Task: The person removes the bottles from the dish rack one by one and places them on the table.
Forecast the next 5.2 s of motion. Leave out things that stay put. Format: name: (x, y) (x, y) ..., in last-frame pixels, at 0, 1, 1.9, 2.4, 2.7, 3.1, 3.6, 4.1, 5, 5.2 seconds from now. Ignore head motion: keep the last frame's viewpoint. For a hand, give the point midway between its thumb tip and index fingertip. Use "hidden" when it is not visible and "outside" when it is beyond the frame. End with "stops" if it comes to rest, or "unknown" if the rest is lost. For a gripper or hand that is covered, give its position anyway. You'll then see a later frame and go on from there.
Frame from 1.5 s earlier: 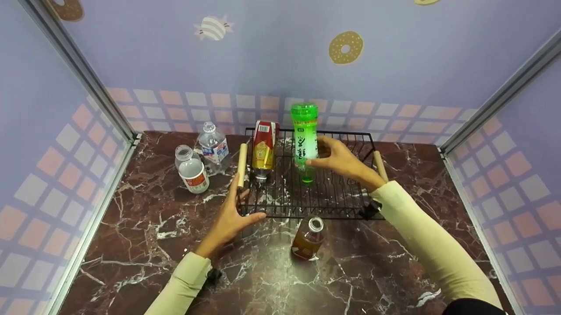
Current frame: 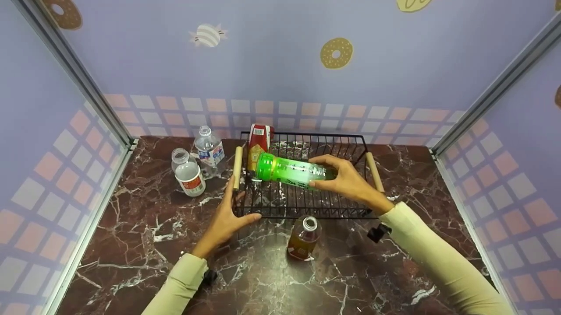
green plastic bottle: (293, 171) (297, 177) (294, 184) (294, 188) (295, 190) (297, 190) (298, 192) (291, 195) (270, 214) (269, 221)
left hand: (244, 190) (249, 188) (260, 184) (271, 186) (277, 189) (283, 189) (290, 192) (280, 197) (270, 217) (270, 222)
right hand: (306, 170) (310, 172) (308, 176) (306, 180) (304, 183) (303, 184) (298, 186) (302, 178) (318, 169) (318, 170)

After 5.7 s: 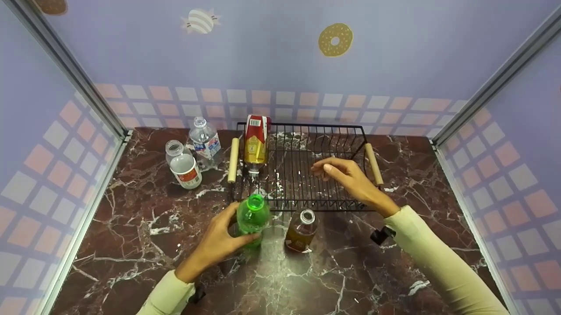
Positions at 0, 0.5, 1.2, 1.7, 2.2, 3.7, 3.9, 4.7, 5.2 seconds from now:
green plastic bottle: (252, 220) (228, 223) (190, 207) (178, 196) stops
left hand: (254, 218) (230, 217) (190, 204) (178, 192) (175, 190) (174, 159) (191, 160) (232, 173) (245, 183)

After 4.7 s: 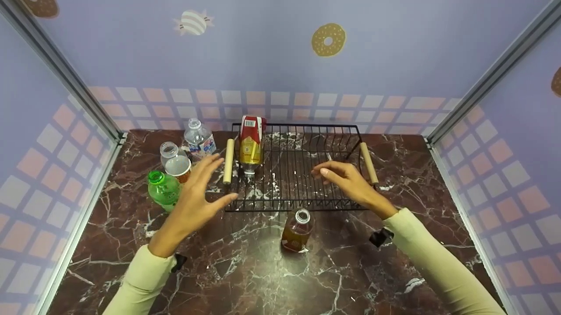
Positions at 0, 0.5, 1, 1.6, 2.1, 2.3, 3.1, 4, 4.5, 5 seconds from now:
left hand: (227, 174) (240, 184) (239, 190) (239, 186) (236, 185) stops
right hand: (314, 167) (314, 166) (307, 164) (299, 160) (290, 155) (288, 153) (271, 153) (261, 145) (254, 141) (247, 145)

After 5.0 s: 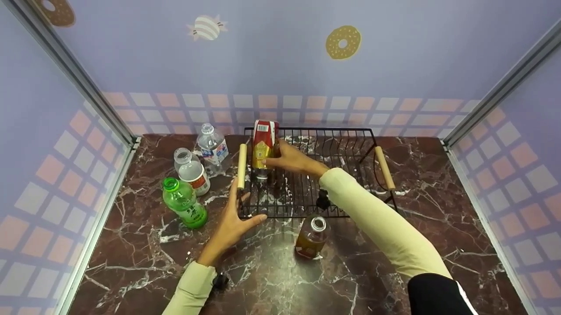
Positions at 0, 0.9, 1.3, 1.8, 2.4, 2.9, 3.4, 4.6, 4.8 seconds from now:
bottle with red and yellow label: (264, 148) (270, 146) (278, 153) (293, 152) (300, 164) (302, 169) (303, 168) (303, 184) (302, 184)
left hand: (247, 193) (247, 192) (247, 192) (247, 192) (247, 191) (246, 191) (247, 191) (266, 182) (271, 181)
right hand: (260, 150) (269, 148) (278, 155) (294, 153) (311, 151) (313, 152) (316, 150) (310, 156) (307, 157)

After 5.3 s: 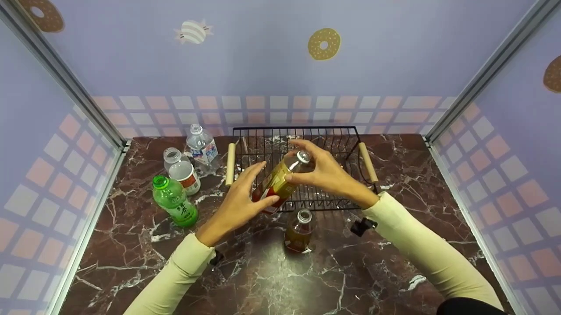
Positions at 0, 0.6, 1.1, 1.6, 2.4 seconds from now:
bottle with red and yellow label: (281, 181) (275, 187) (255, 195) (216, 206) (202, 226)
left hand: (269, 175) (275, 182) (254, 187) (213, 198) (198, 219)
right hand: (285, 156) (274, 165) (282, 157) (293, 156) (297, 158)

